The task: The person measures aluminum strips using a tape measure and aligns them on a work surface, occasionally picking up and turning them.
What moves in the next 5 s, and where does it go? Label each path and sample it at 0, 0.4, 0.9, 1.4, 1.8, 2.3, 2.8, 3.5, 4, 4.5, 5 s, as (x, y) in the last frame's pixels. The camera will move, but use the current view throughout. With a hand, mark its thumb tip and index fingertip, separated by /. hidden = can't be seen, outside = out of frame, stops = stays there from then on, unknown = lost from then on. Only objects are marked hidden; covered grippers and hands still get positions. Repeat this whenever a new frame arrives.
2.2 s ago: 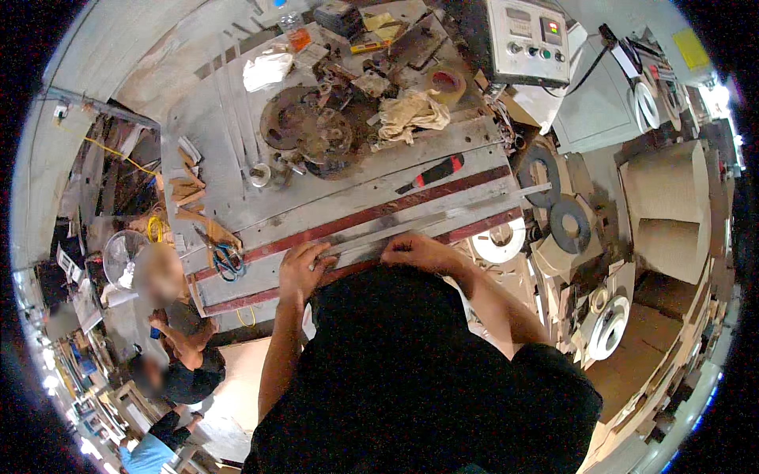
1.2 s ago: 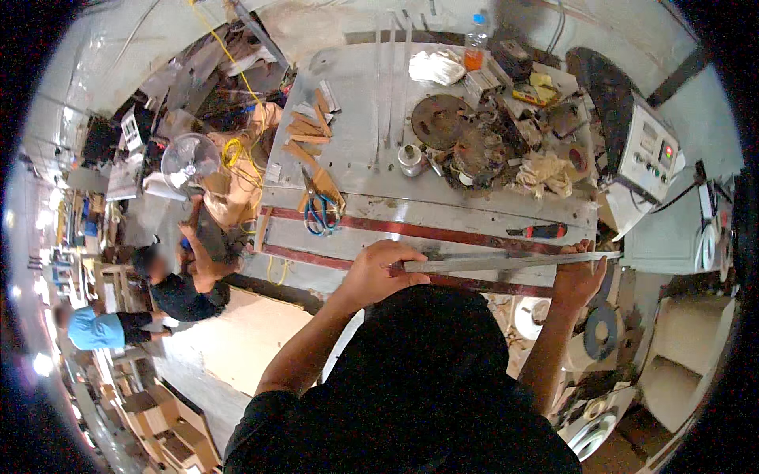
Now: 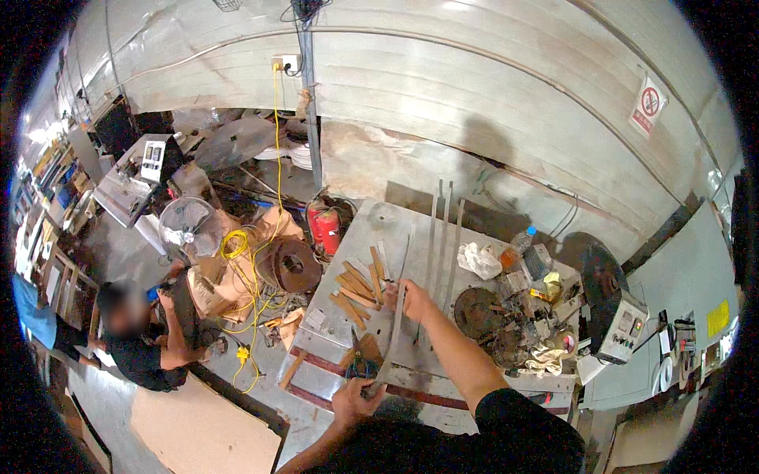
long aluminum strip: (397, 310) (411, 276) (415, 268) (415, 260) (419, 265) (417, 265) (420, 262) (419, 258) (420, 266) stops
left hand: (385, 389)/(371, 383) (412, 358)/(395, 355) (435, 351)/(417, 339) (432, 346)/(420, 334) (426, 330)/(418, 316) (428, 349)/(413, 330) (423, 339)/(412, 324) (419, 338)/(411, 324) (410, 350)/(410, 342) stops
right hand: (405, 280)/(394, 284) (413, 286)/(401, 292) (418, 284)/(408, 292) (422, 286)/(414, 289) (428, 286)/(421, 288) (427, 282)/(419, 283) (429, 280)/(423, 281) (429, 320)/(428, 320) (420, 378)/(416, 373) (421, 355)/(415, 353) (425, 352)/(418, 357)

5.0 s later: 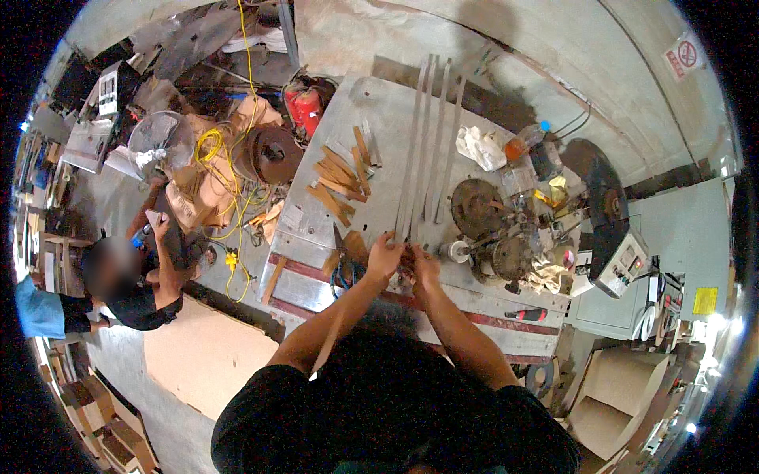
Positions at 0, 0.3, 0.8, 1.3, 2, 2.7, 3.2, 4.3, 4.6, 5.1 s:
long aluminum strip: (410, 148) (423, 152) (412, 144) (410, 143) (410, 147) (411, 139) (414, 135) (414, 135) (406, 137) (422, 138)
left hand: (402, 246)/(395, 234) (407, 244)/(397, 231) (401, 235)/(393, 223) (398, 233)/(394, 222) (393, 237)/(391, 227) (394, 225)/(391, 216) (396, 220)/(393, 212) (394, 220)/(393, 212) (391, 221)/(390, 214) (397, 223)/(397, 215)
right hand: (415, 248)/(408, 253) (415, 249)/(411, 253) (410, 242)/(407, 243) (412, 236)/(405, 236) (408, 240)/(405, 240) (410, 225)/(405, 223) (412, 223)/(408, 223) (421, 219)/(412, 224) (416, 221)/(407, 226) (421, 225)/(414, 228)

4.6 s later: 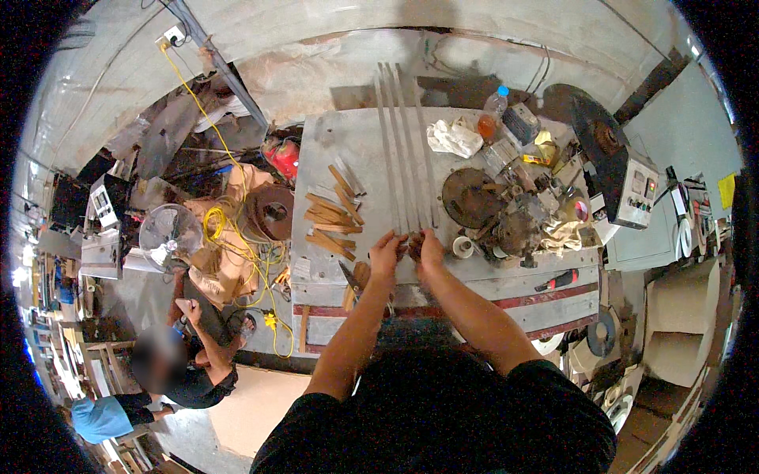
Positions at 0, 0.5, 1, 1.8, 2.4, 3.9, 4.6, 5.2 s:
long aluminum strip: (387, 152) (402, 147) (394, 149) (394, 157) stops
left hand: (400, 237)/(398, 230) (406, 237)/(405, 229) (404, 236)/(403, 229) (393, 241)/(399, 245) (410, 281)/(414, 281) (376, 372)/(377, 369) (353, 390)/(371, 384) (342, 426)/(358, 406)
right hand: (427, 228)/(420, 235) (433, 230)/(428, 235) (432, 229)/(427, 235) (421, 247)/(417, 254) (422, 282)/(417, 287) (386, 371)/(379, 364) (355, 385)/(359, 385) (341, 441)/(331, 425)

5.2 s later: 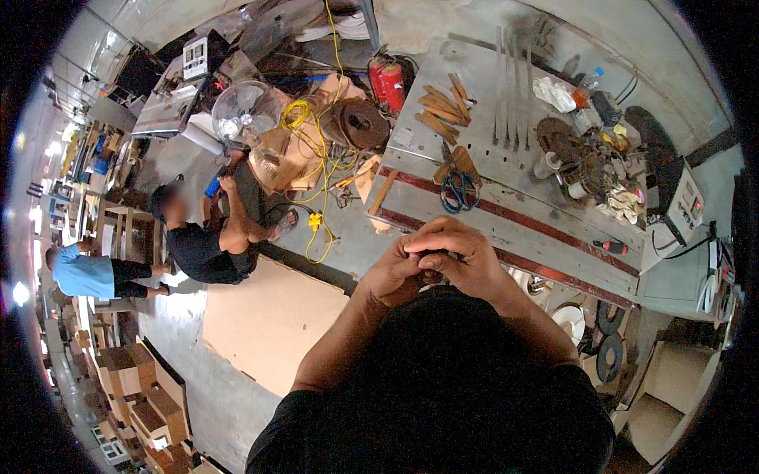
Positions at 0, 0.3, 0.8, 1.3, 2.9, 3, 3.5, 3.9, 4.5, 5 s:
left hand: (425, 254)/(443, 244) (442, 260)/(459, 250) (467, 281)/(476, 263) (467, 271)/(454, 266) (470, 261)/(457, 257) (472, 262)/(460, 259) (479, 273)/(469, 270) (467, 261)/(464, 261) (409, 252)/(410, 274) (385, 277)/(387, 274)
right hand: (424, 264)/(416, 246) (437, 260)/(440, 253) (458, 270)/(468, 267) (481, 279)/(478, 262) (482, 268)/(486, 256) (485, 269)/(487, 258) (484, 272)/(490, 263) (496, 279)/(498, 273) (429, 305)/(442, 296) (389, 314)/(399, 303)

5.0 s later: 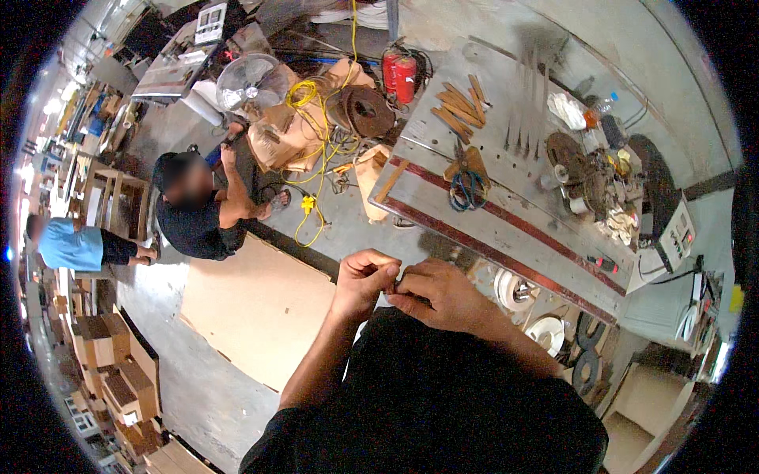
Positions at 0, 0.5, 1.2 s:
left hand: (394, 266)/(396, 264) (355, 252)/(366, 260) (470, 215)/(475, 216)
right hand: (397, 304)/(407, 294) (382, 290)/(386, 280) (486, 220)/(484, 206)

